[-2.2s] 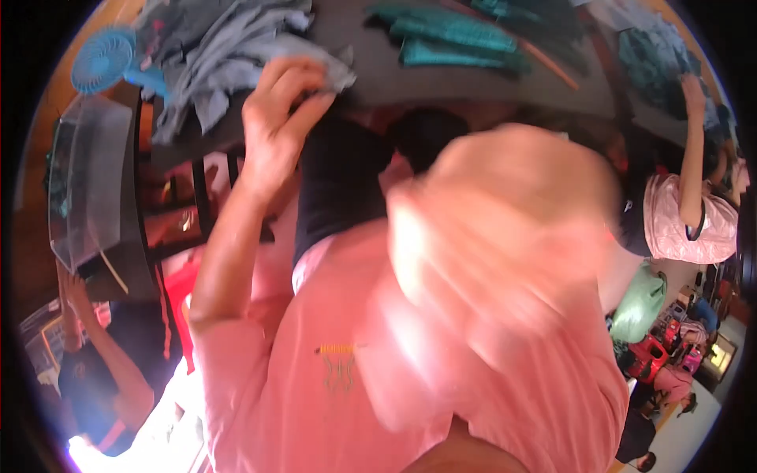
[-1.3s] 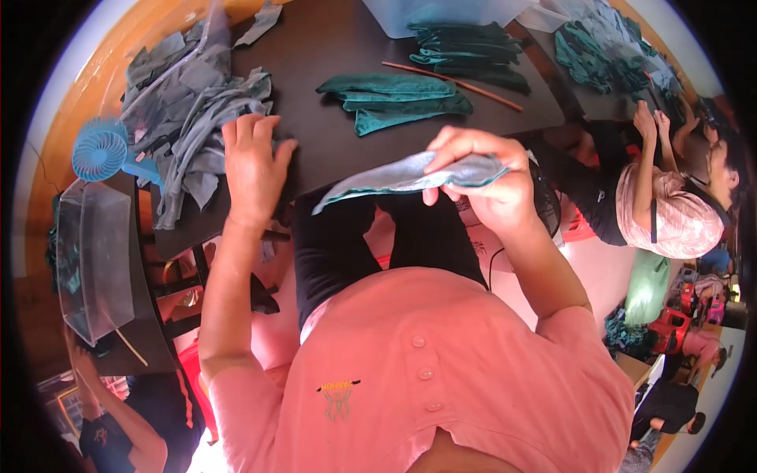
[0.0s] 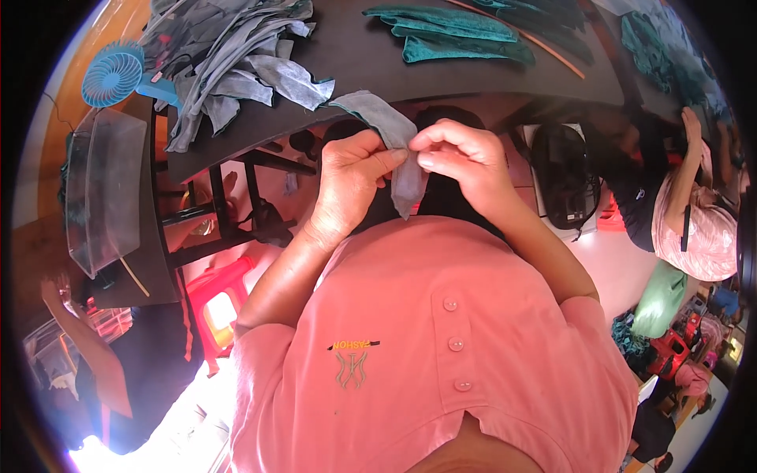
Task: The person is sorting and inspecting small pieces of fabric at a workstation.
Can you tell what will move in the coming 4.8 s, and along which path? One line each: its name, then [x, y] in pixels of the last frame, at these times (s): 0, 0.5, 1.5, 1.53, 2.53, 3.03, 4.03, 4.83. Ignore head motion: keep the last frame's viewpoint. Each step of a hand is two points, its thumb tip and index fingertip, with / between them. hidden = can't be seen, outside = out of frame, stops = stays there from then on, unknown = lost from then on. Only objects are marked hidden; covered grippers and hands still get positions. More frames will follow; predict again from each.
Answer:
gray fabric piece with teal lining: [401, 144] [398, 152] [405, 154] [406, 153] [385, 156] [388, 157] [397, 155] [401, 154]
left hand: [399, 153]/[400, 156] [408, 169]/[396, 175] [409, 181]/[398, 173] [411, 177]/[400, 171] [382, 165]/[378, 165] [387, 175]/[384, 165] [400, 174]/[390, 167] [402, 172]/[395, 164]
right hand: [428, 160]/[421, 151] [419, 167]/[415, 163] [421, 154]/[416, 152] [420, 155]/[415, 152] [399, 169]/[394, 168] [395, 169]/[393, 173] [409, 163]/[403, 168] [411, 165]/[408, 169]

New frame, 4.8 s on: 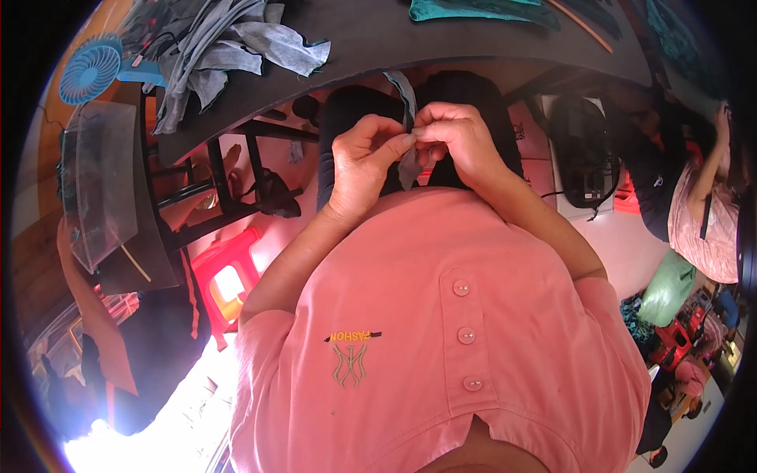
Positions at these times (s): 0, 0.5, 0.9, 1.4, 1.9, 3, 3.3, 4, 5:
gray fabric piece with teal lining: [409, 122] [420, 119] [416, 145] [417, 126] [416, 138] [407, 119] [412, 121] [411, 136] [408, 130]
left hand: [410, 141]/[403, 133] [420, 143]/[415, 140] [410, 136]/[409, 136] [414, 136]/[411, 131] [417, 132]/[412, 137] [414, 143]/[410, 138] [411, 129]/[407, 126] [405, 131]/[400, 126] [396, 133]/[399, 132]
right hand: [420, 133]/[417, 138] [431, 135]/[429, 139] [434, 135]/[429, 138] [433, 133]/[429, 135] [437, 131]/[430, 133] [428, 132]/[422, 135] [429, 126]/[422, 125] [436, 124]/[427, 125] [422, 119]/[420, 124]

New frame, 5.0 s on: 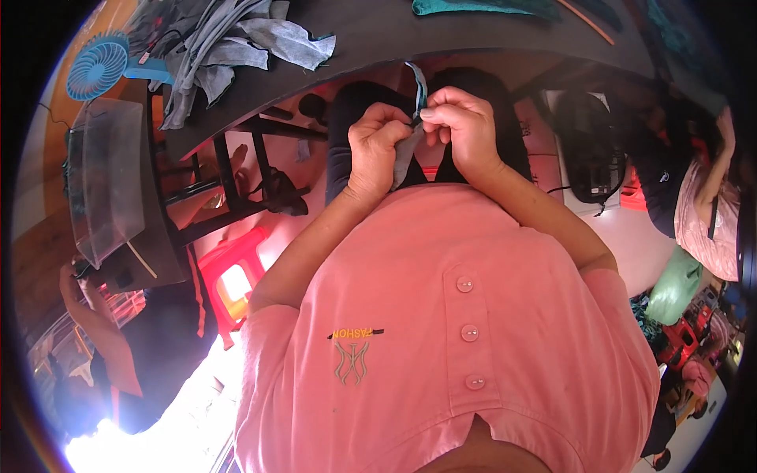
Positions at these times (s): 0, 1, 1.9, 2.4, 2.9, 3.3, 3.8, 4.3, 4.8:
gray fabric piece with teal lining: [415, 124] [441, 120] [405, 120] [407, 140] [397, 136] [399, 140] [405, 133] [408, 118] [415, 126]
left hand: [404, 128]/[406, 127] [427, 122]/[428, 116] [411, 144]/[405, 141] [394, 136]/[400, 138] [396, 136]/[401, 136] [394, 140]/[398, 140] [392, 124]/[401, 129] [407, 127]/[403, 129] [414, 123]/[415, 122]
right hand: [429, 113]/[427, 118] [463, 99]/[460, 106] [421, 135]/[416, 135] [429, 126]/[423, 131] [415, 133]/[410, 127] [411, 133]/[408, 127] [423, 123]/[416, 128] [429, 121]/[421, 125] [436, 119]/[430, 122]

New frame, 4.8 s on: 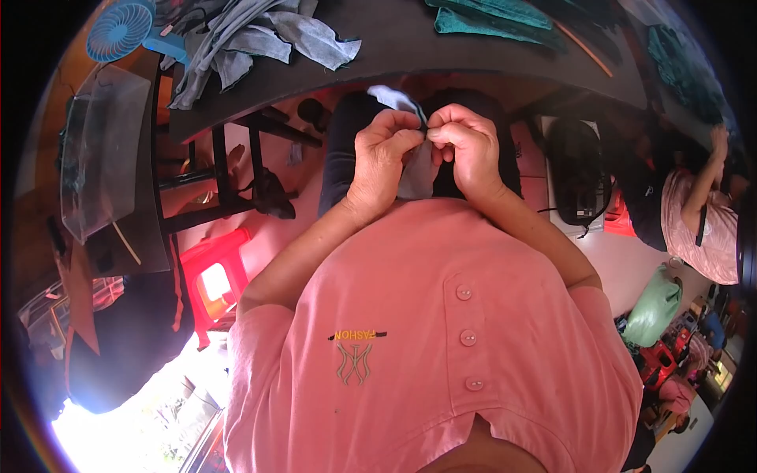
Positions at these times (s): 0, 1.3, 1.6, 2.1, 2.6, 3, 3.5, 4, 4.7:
gray fabric piece with teal lining: [418, 137] [464, 127] [512, 93] [457, 112] [446, 187] [446, 186] [429, 124] [458, 108] [481, 129]
left hand: [416, 134]/[417, 133] [457, 116]/[459, 115] [473, 118]/[476, 112] [447, 112]/[455, 109] [439, 184]/[439, 183] [435, 185]/[444, 183] [428, 127]/[437, 117] [448, 105]/[457, 102] [474, 139]/[471, 101]
right hand: [438, 132]/[432, 135] [484, 126]/[479, 129] [475, 130]/[473, 129] [468, 125]/[469, 121] [469, 177]/[470, 171] [462, 180]/[462, 178] [485, 123]/[491, 119] [461, 125]/[452, 111] [457, 179]/[449, 182]

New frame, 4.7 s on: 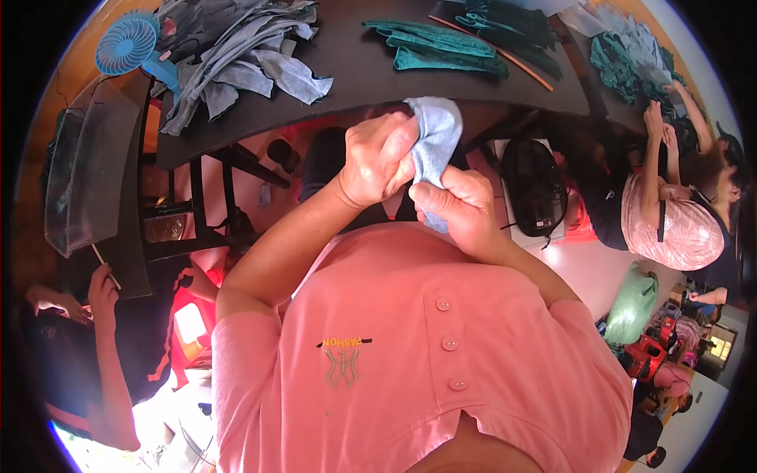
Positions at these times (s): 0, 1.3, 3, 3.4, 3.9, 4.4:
gray fabric piece with teal lining: [434, 148] [410, 154] [438, 212] [418, 161] [391, 169] [403, 171]
left hand: [429, 158]/[424, 126] [393, 142]/[405, 141] [432, 215]/[442, 204] [404, 176]/[422, 159] [394, 163]/[403, 152] [391, 174]/[402, 159]
right hand: [416, 192]/[410, 197] [393, 225]/[393, 226] [442, 173]/[473, 181] [448, 188]/[446, 162] [421, 179]/[422, 161] [415, 170]/[418, 162]

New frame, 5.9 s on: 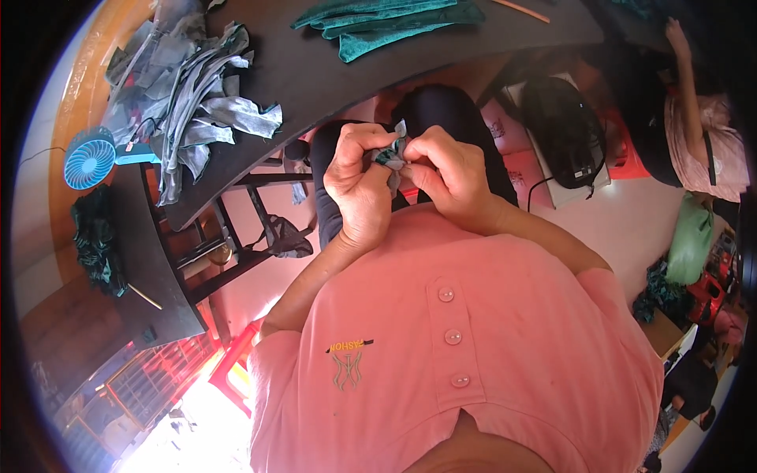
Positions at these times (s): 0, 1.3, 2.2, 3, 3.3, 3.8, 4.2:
gray fabric piece with teal lining: [392, 156] [404, 157] [399, 166] [394, 147] [394, 151] [426, 163] [418, 146]
left hand: [382, 167]/[395, 145] [401, 162]/[409, 147] [396, 167]/[408, 152] [385, 155]/[395, 132] [387, 151]/[391, 130] [411, 163]/[415, 157] [415, 154]/[418, 149]
right hand: [406, 169]/[414, 160] [419, 160]/[415, 154] [416, 147]/[417, 139] [402, 167]/[390, 135] [409, 145]/[394, 130] [420, 159]/[407, 141] [431, 151]/[420, 132]

